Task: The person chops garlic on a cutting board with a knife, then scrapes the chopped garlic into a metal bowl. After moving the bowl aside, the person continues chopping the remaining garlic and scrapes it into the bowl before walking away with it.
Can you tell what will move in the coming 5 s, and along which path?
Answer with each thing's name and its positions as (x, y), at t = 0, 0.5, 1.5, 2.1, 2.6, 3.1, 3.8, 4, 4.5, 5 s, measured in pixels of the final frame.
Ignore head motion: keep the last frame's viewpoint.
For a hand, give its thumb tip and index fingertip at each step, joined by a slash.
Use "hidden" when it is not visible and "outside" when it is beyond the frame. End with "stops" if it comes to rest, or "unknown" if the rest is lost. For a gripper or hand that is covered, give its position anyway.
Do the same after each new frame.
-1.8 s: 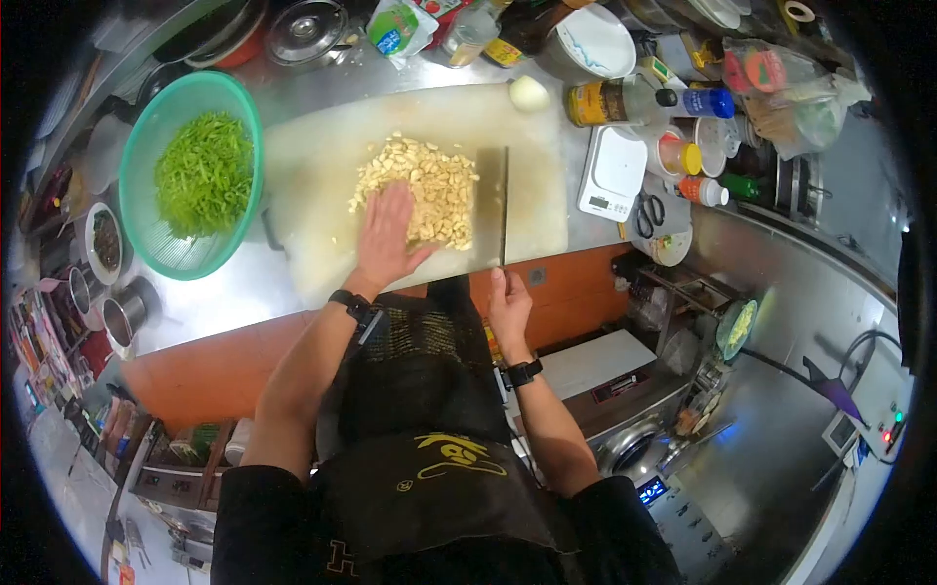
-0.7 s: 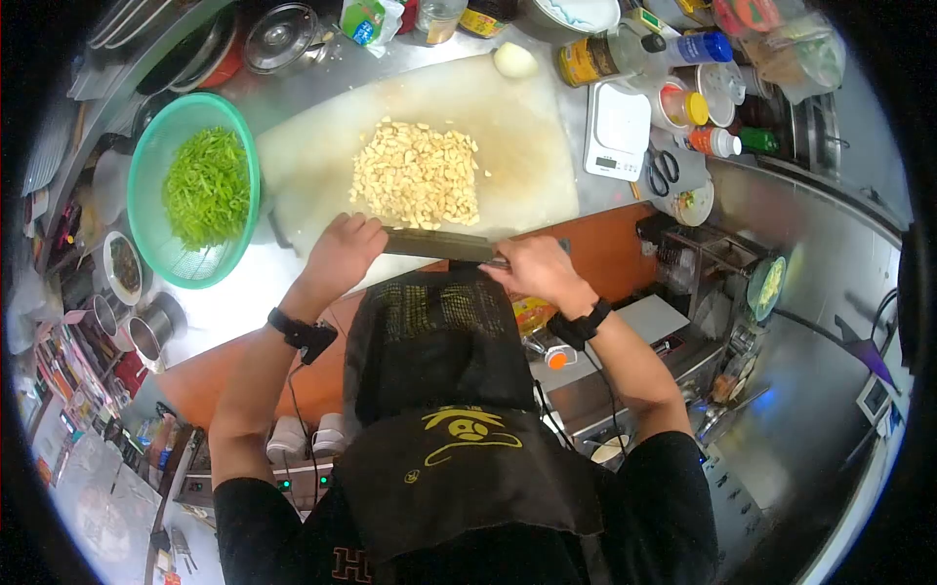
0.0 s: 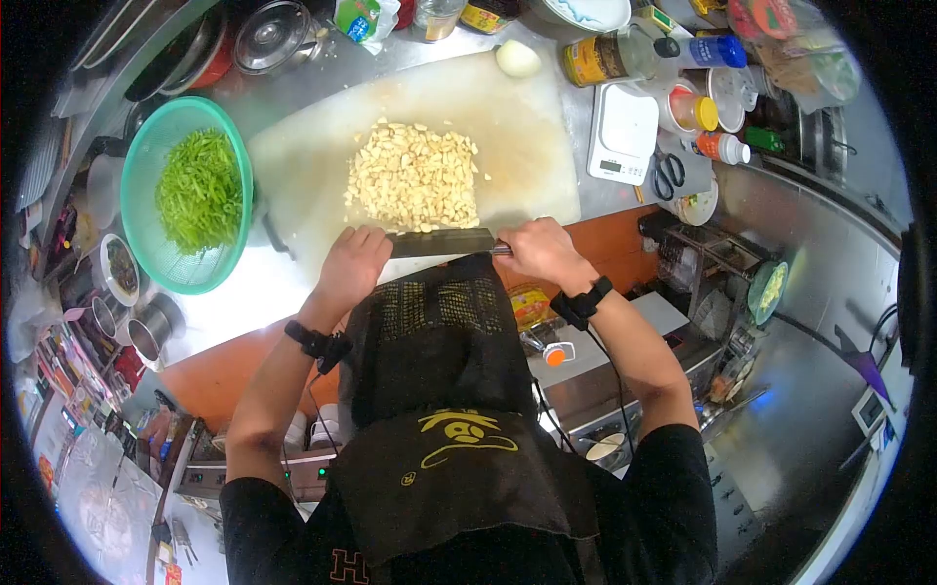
cleaver: (439, 243) (442, 241) (436, 234) (434, 229) (428, 228) (419, 219) (419, 216) (416, 211) (416, 206) (412, 199)
left hand: (379, 260)/(380, 254) (379, 258)/(379, 253) (373, 252)/(375, 250) (373, 243)/(377, 236) (361, 243)/(361, 239) (355, 232)/(358, 230) (352, 230)/(350, 228) (355, 224)/(355, 223) (348, 212)/(353, 209) (345, 211)/(344, 210)
right hand: (501, 258)/(510, 246) (506, 256)/(516, 245) (500, 247)/(510, 239) (499, 235)/(507, 224) (501, 239)/(506, 228) (481, 225)/(487, 211) (488, 226)/(496, 213) (481, 220)/(487, 205) (478, 217)/(484, 200) (484, 214)/(482, 194)

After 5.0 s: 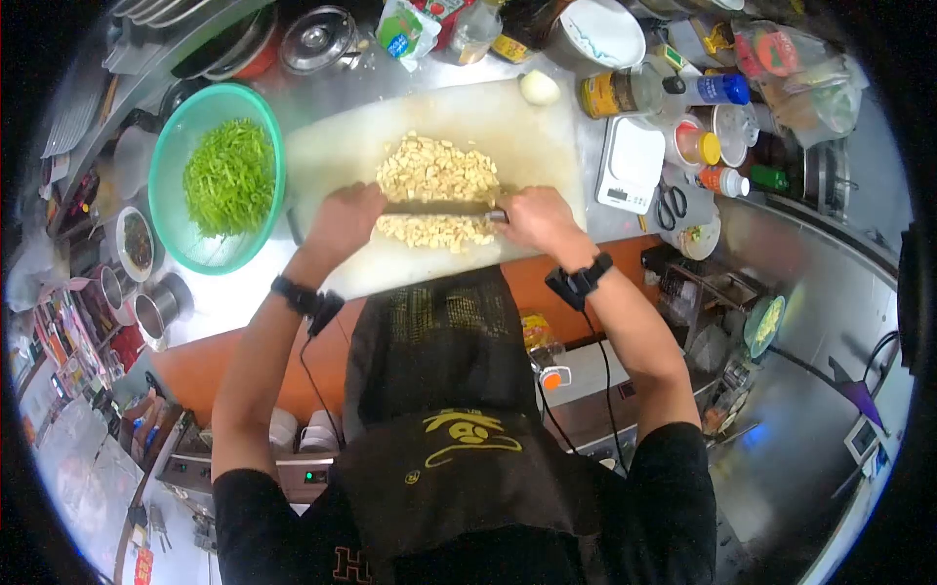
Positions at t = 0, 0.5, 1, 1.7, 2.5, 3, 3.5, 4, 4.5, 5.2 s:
cleaver: (435, 208) (432, 203) (427, 208) (431, 192) (419, 190) (415, 195) (413, 185) (410, 196) (417, 186) (424, 178)
left hand: (371, 212)/(370, 211) (373, 203)/(372, 202) (367, 210)/(370, 211) (375, 188)/(376, 189) (361, 188)/(359, 187) (357, 195)/(354, 196) (357, 190)/(354, 189) (355, 202)/(351, 197) (357, 186)/(358, 186) (365, 187)/(366, 189)
right hand: (499, 228)/(499, 209) (493, 214)/(494, 202) (487, 225)/(496, 217) (493, 207)/(499, 195) (483, 203)/(488, 193) (480, 202)/(490, 196) (480, 192)/(486, 187) (476, 205)/(485, 197) (487, 198)/(492, 188) (488, 190)/(496, 183)

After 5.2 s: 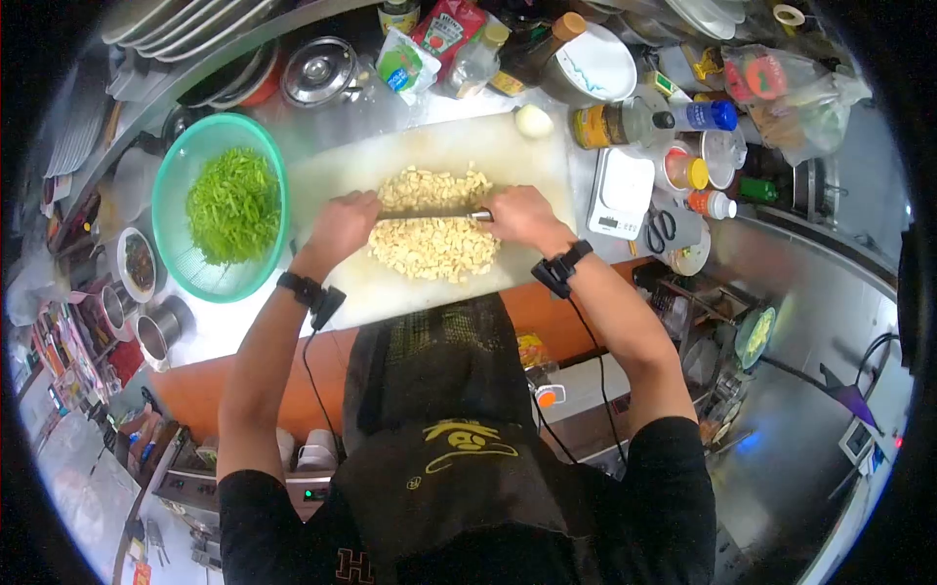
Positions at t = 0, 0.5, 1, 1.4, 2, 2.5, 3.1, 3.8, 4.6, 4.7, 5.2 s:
cleaver: (425, 214) (428, 207) (427, 189) (426, 179) (420, 169) (416, 158) (416, 168) (414, 179) (437, 182) (437, 198) (491, 242)
left hand: (367, 221)/(369, 224) (367, 210)/(367, 210) (369, 200)/(367, 199) (370, 190)/(366, 189) (370, 180)/(361, 175) (367, 171)/(356, 162) (372, 183)/(361, 175) (364, 196)/(357, 189) (401, 174)/(390, 165) (433, 128)/(425, 116) (445, 106)/(441, 103)
right hand: (485, 225)/(492, 217) (495, 213)/(503, 205) (493, 200)/(503, 191) (490, 191)/(499, 183) (480, 177)/(485, 166) (481, 169)/(486, 164) (482, 173)/(485, 164) (477, 181)/(483, 173) (497, 192)/(510, 185) (506, 210)/(518, 203) (558, 275)/(565, 272)

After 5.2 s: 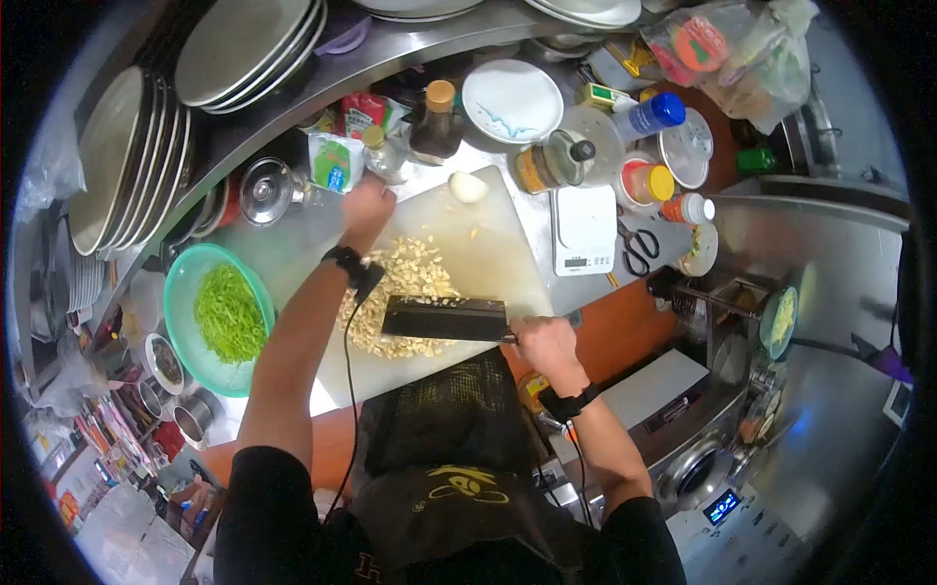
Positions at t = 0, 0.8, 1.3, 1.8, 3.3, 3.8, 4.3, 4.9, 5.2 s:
cleaver: (445, 319) (520, 316) (416, 348) (534, 328) (606, 324) (601, 332) (568, 314) (475, 337) (490, 326)
left hand: (386, 193)/(382, 189) (420, 279)/(428, 268) (451, 360)/(440, 306) (383, 318)/(382, 313) (517, 312)/(519, 306) (503, 319)/(505, 315) (469, 323)/(469, 316) (456, 339)/(426, 299) (384, 345)/(374, 334)
right hand: (518, 337)/(522, 333) (563, 365)/(576, 365) (491, 372)/(494, 373) (546, 392)/(541, 400) (604, 380)/(603, 393) (601, 386)/(602, 402) (578, 371)/(580, 381) (510, 391)/(522, 399) (520, 385)/(529, 392)

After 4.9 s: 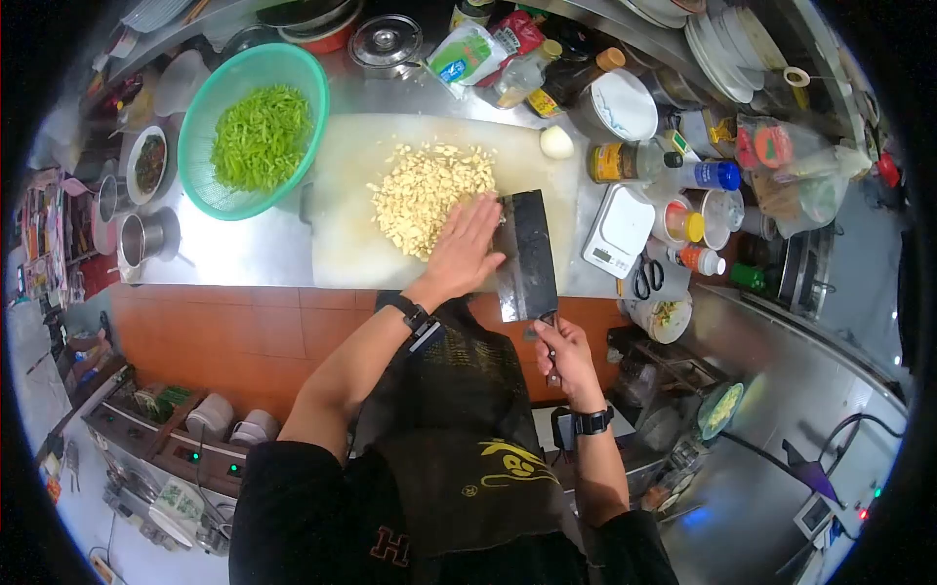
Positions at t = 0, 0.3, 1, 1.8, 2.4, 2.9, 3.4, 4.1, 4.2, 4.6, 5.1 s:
cleaver: (527, 256) (542, 254) (451, 249) (389, 250) (397, 242) (397, 252) (406, 248) (405, 250) (410, 251) (418, 251) (420, 245)
left hand: (499, 254)/(494, 203) (415, 233)/(414, 216) (384, 253)/(376, 245) (372, 259)/(373, 253) (382, 257)/(383, 252) (385, 264)/(378, 253) (361, 228)/(366, 224) (357, 231)/(359, 224) (362, 235)/(367, 231) (370, 234)/(374, 230) (371, 229)/(375, 226)
right hand: (537, 321)/(544, 334) (546, 321)/(549, 332) (479, 322)/(494, 325) (412, 306)/(428, 301) (422, 302)/(439, 301) (445, 297)/(460, 289) (449, 284)/(458, 275) (455, 287)/(457, 275) (465, 291)/(467, 277) (468, 283)/(467, 273) (472, 274)/(474, 265)

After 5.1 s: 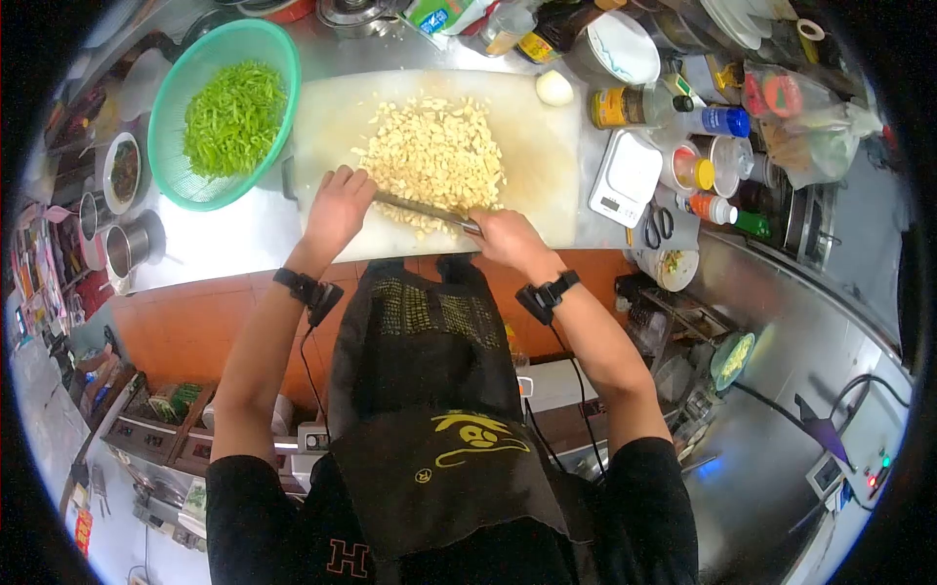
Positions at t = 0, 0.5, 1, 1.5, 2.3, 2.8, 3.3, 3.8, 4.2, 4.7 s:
cleaver: (416, 208) (414, 215) (442, 182) (478, 166) (475, 208) (559, 214) (545, 171) hidden hidden hidden
small garlic piece: hidden hidden hidden hidden hidden hidden hidden (368, 263) (393, 235) (403, 301)
left hand: (360, 196)/(365, 193) (360, 207)/(365, 203) (389, 266)/(393, 262) (473, 227)/(453, 164) (514, 268)/(526, 205) (377, 185)/(364, 159) (322, 335)/(334, 339) (412, 381)/(419, 383) (455, 390)/(462, 388) (483, 404)/(486, 403)
right hand: (475, 233)/(476, 223) (477, 239)/(473, 227) (491, 247)/(506, 242) (496, 253)/(512, 260) (538, 270)/(546, 266) (575, 286)/(589, 282) (563, 235)/(571, 218) (442, 273)/(440, 269) (402, 230)/(397, 223) (413, 293)/(414, 289)

